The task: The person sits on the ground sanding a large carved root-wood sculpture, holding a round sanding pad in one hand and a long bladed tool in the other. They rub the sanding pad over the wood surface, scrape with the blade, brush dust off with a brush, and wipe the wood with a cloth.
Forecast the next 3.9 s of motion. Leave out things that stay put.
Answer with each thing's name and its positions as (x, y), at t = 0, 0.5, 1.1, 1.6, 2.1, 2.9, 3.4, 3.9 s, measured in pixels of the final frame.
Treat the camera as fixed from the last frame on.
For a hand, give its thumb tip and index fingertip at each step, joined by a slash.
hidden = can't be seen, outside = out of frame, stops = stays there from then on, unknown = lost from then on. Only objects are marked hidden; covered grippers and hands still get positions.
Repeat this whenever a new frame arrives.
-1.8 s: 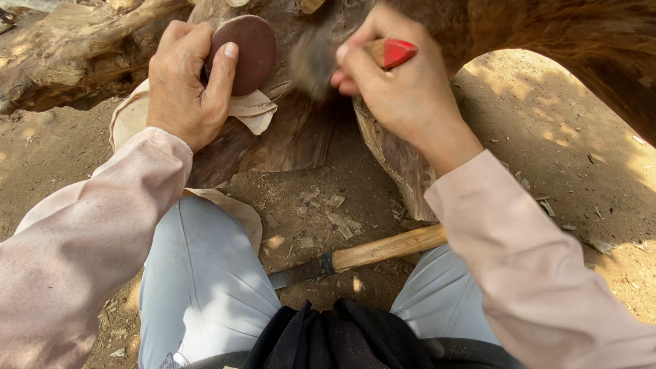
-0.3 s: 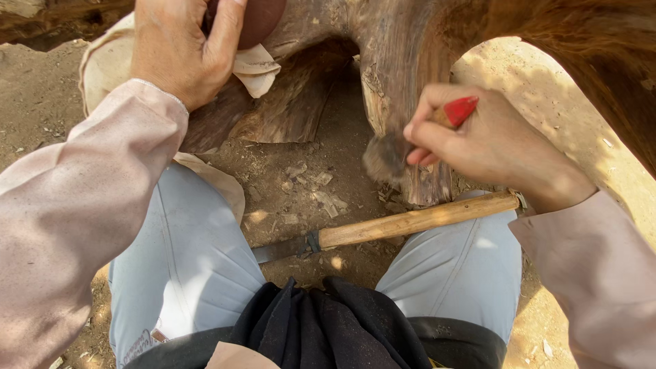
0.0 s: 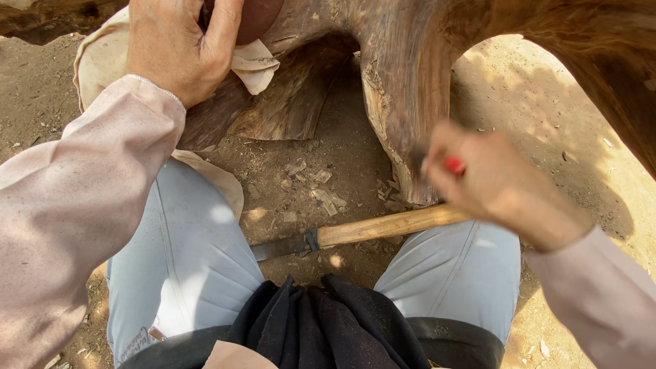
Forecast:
red-tipped wooden brush: (439, 161) (501, 81) (502, 98) (507, 59) (504, 143) outside (499, 30) (460, 82)
round reddish-brown sanding pad: (253, 14) (252, 8) (248, 4) (247, 8) (246, 8) outside outside hidden
left hand: outside/(220, 16) outside/(221, 0) (219, 0)/outside (216, 3)/outside outside outside outside unknown
right hand: (436, 163)/(443, 168) (533, 87)/(528, 93) (499, 77)/(501, 77) (510, 67)/(507, 67) (509, 137)/(505, 142) outside unknown

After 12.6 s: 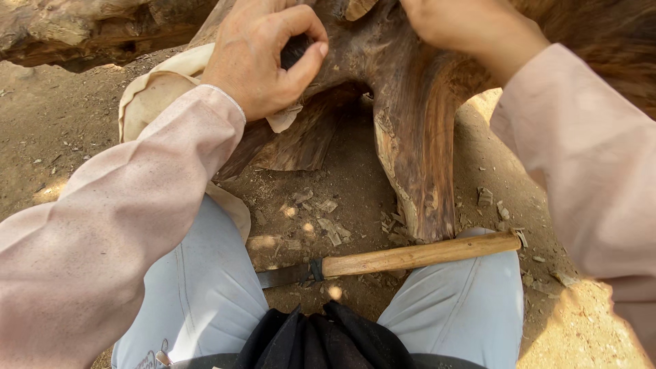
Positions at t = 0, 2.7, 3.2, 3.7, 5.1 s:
round reddish-brown sanding pad: (295, 51) hidden hidden (312, 65) (304, 65)
long wooden-handled blade: (390, 259) (543, 204) (531, 181) (523, 162) (520, 176)

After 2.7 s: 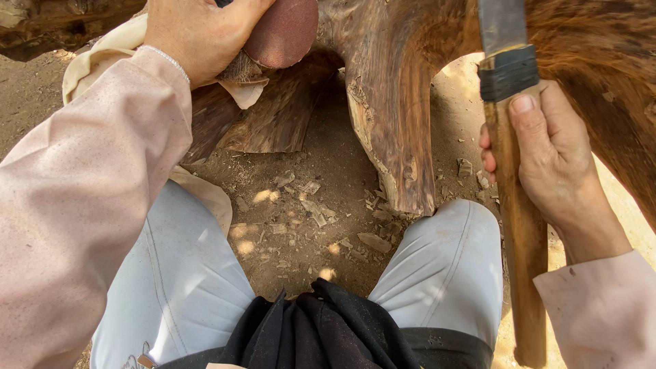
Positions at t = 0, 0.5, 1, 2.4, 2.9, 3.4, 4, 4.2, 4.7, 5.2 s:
long wooden-handled blade: (517, 164) (506, 143) (496, 124) (494, 138) (483, 129) (482, 138) (482, 132) (484, 143) (489, 142) (491, 137)
right hand: (519, 94)/(499, 103) (494, 78)/(491, 88) (481, 48)/(480, 63) (483, 57)/(481, 77) (474, 50)/(467, 68) (476, 52)/(470, 74) (475, 54)/(471, 76) (473, 50)/(465, 70) (480, 68)/(479, 85) (470, 32)/(453, 66)

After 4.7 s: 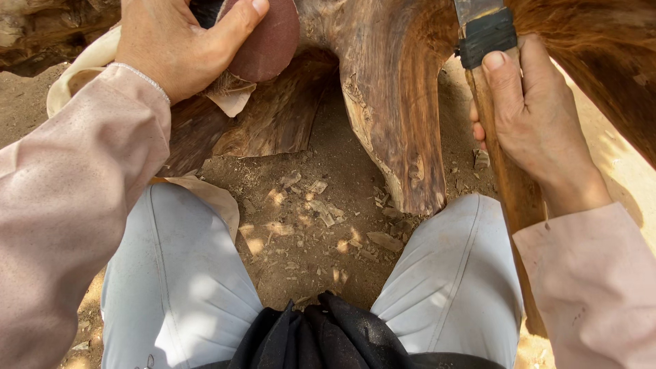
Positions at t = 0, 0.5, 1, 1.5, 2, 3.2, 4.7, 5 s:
round reddish-brown sanding pad: (258, 35) (256, 36) (254, 37) (257, 47) (258, 56) (264, 80) (279, 64) (281, 64)
long wooden-handled blade: (500, 138) (492, 131) (506, 131) (475, 120) (508, 121) (472, 82) (512, 28) (535, 51)
right hand: (489, 55)/(489, 73) (476, 17)/(459, 55) (494, 23)/(487, 55) (469, 27)/(461, 62) (498, 84)/(499, 89) (480, 41)/(470, 65) outside (508, 8)/(523, 11)

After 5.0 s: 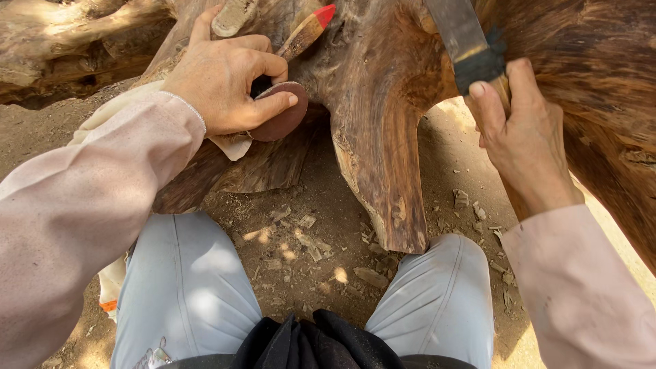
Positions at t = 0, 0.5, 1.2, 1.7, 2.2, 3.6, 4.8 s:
long wooden-handled blade: (497, 113) (485, 101) (510, 91) (511, 61) (501, 70) (483, 50) (463, 200)
left hand: (293, 99)/(280, 88) (294, 97)/(279, 88) (301, 98)/(285, 81) (305, 94)/(289, 79) (304, 96)/(289, 82) (302, 96)/(286, 81) (298, 85)/(277, 79)
right hand: (473, 78)/(486, 80) (465, 57)/(476, 71) (481, 46)/(499, 48) (487, 29)/(508, 6) (481, 24)/(493, 0) (442, 24)/outside (462, 168)/(453, 195)

